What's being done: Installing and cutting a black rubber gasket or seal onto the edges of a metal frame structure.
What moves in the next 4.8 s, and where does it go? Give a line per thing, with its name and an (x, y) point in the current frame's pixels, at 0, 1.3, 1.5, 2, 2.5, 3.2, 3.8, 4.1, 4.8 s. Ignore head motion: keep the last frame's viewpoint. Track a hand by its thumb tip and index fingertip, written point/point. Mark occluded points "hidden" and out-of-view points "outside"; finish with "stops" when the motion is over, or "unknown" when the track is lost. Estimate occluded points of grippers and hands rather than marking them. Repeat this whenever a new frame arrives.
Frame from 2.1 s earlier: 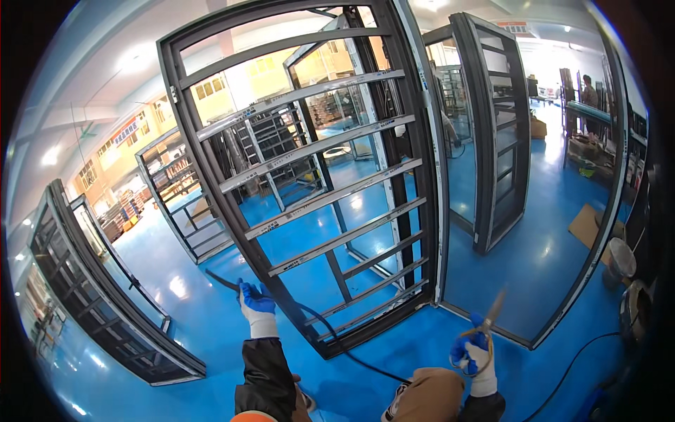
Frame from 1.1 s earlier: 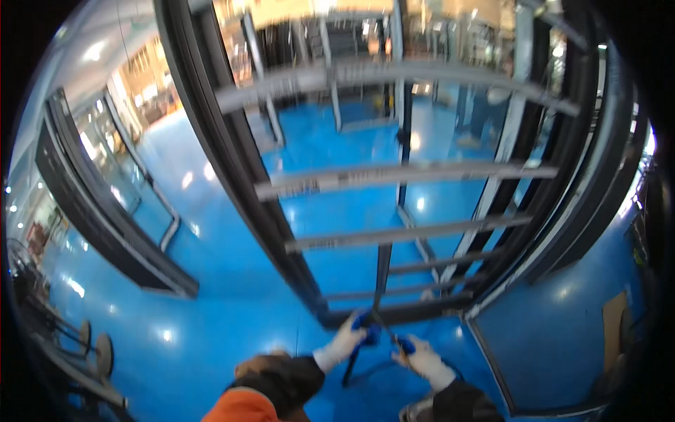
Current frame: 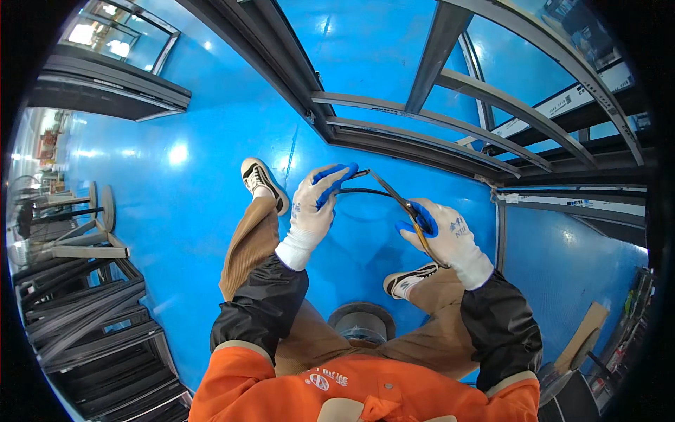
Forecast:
scissors with brass-colored handles: (410, 210) (414, 213) (401, 227) (381, 257) stops
long black rubber gasket strip: (361, 191) (358, 196) (344, 202) (524, 234) (426, 197) (404, 170) (395, 157) (395, 157) (415, 164)
left hand: (327, 192)/(343, 168) (324, 177)/(318, 160) (307, 146)/(307, 134) (383, 128)/outside (202, 118)/(257, 77) (353, 154)/(358, 156) (354, 153)/(345, 151) (359, 169)/(358, 147) (336, 163)/(345, 147)
right hand: (401, 233)/(413, 204) (399, 231)/(411, 205) (397, 241)/(410, 223) (365, 239)/(371, 228) (418, 202)/(381, 221) (450, 175)/(447, 170) (448, 158)/(448, 159) (448, 158)/(446, 159) (459, 175)/(460, 172)

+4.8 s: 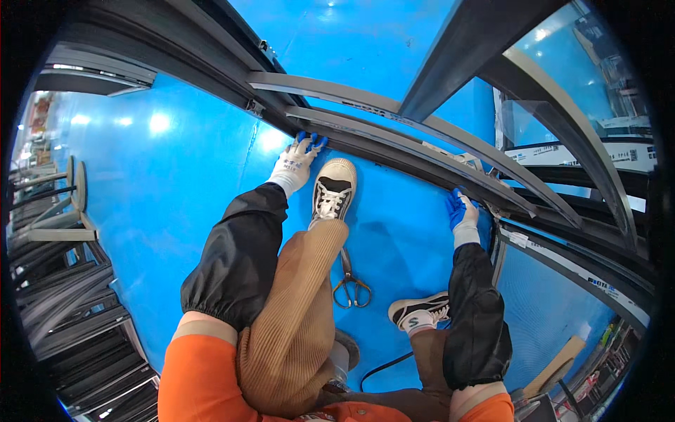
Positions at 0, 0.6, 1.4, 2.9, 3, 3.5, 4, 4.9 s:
scissors with brass-colored handles: (349, 281) (349, 281) (349, 281) (348, 288) (346, 285) (440, 250) (467, 234) (466, 231)
long black rubber gasket strip: (406, 172) (417, 175) (431, 186) (497, 238) (495, 236) (493, 239) stops
left hand: (307, 161)/(320, 142) (306, 165)/(322, 137) (348, 162)/(358, 138) (458, 202)/(462, 198) (455, 199)/(458, 196) (457, 197)/(456, 191) (452, 196)/(452, 185) (442, 189)/(453, 190)
right hand: (458, 191)/(459, 188) (470, 195)/(465, 193) (481, 207)/(479, 206) (347, 300)/(347, 280) (350, 294)/(346, 274) (419, 260)/(435, 252) (451, 237)/(453, 235) (454, 227)/(458, 233)

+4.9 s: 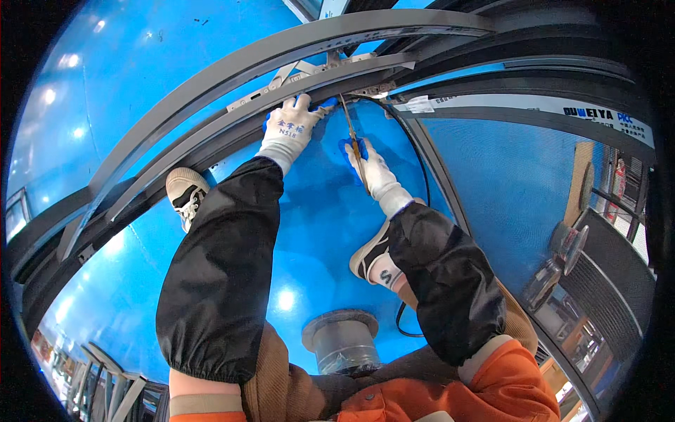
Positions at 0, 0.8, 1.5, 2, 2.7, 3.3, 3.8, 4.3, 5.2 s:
scissors with brass-colored handles: (355, 145) (360, 148) (359, 153) (361, 261) outside outside outside outside outside
long black rubber gasket strip: (403, 124) (404, 127) (400, 128) (408, 176) (376, 276) (250, 294) stops
short black rubber gasket piece: hidden hidden hidden hidden hidden (142, 369) (88, 350) (98, 378) (108, 386)
left hand: (304, 121)/(318, 110) (326, 120)/(331, 96) (326, 119)/(329, 99) (329, 189)/(330, 165) (260, 363)/(266, 348) (219, 378)/(214, 368) (114, 366)/(92, 343) (127, 364)/(93, 361) (138, 368)/(105, 371)
right hand: (345, 147)/(362, 144) (346, 156)/(356, 153) (348, 159)/(356, 162) (340, 239)/(348, 230) (314, 390)/(320, 364) (291, 404)/(303, 382) (221, 408)/(206, 352) (248, 402)/(230, 348) (247, 399)/(234, 373)

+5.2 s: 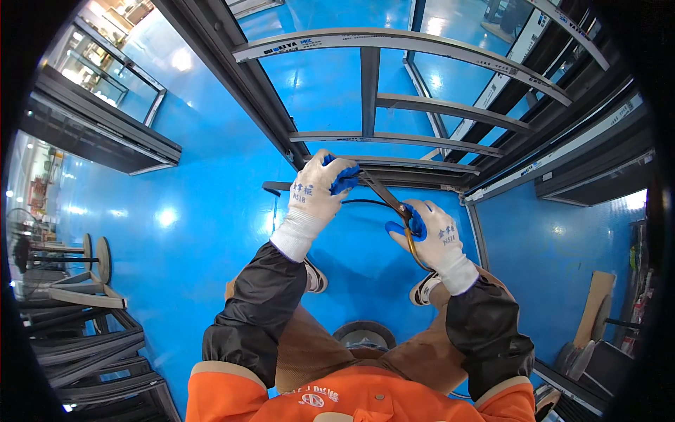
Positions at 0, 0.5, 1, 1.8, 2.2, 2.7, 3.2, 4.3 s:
scissors with brass-colored handles: (403, 213) (400, 216) (359, 244) (306, 249) hidden hidden hidden hidden
short black rubber gasket piece: (283, 187) (279, 186) (363, 167) (277, 133) (399, 42) hidden hidden hidden
left hand: (344, 188)/(350, 165) (341, 191)/(348, 167) (358, 181)/(349, 164) (175, 142)/(166, 127) (259, 35)/(262, 30) unknown
right hand: (391, 233)/(409, 204) (391, 233)/(405, 210) (360, 251)/(368, 241) (406, 165)/(401, 148) (480, 100)/(473, 100) (544, 84)/(534, 59) unknown

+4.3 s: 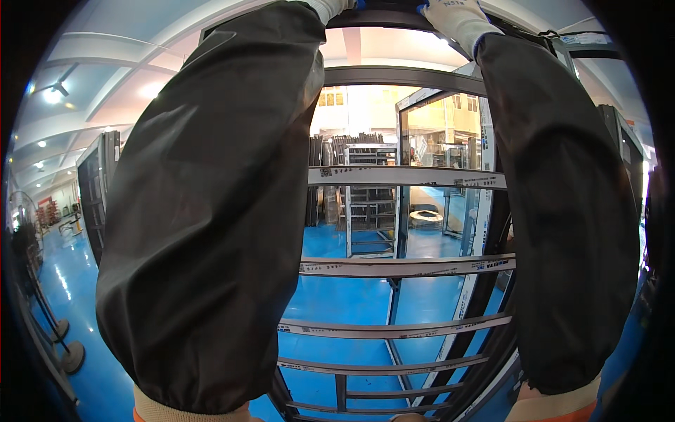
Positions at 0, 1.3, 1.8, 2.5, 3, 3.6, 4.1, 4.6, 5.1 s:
short black rubber gasket piece: (388, 7) (376, 6) (369, 7) hidden hidden (317, 12) (301, 14) outside outside
left hand: (358, 2)/outside outside (300, 3)/outside (262, 12)/(259, 3) outside (216, 27)/(214, 23) (226, 37)/(224, 27) (364, 2)/outside outside
right hand: (420, 7)/(431, 0) (417, 3)/outside (420, 4)/outside (421, 2)/outside (418, 1)/outside (421, 3)/outside (402, 1)/outside (406, 3)/outside (409, 3)/outside

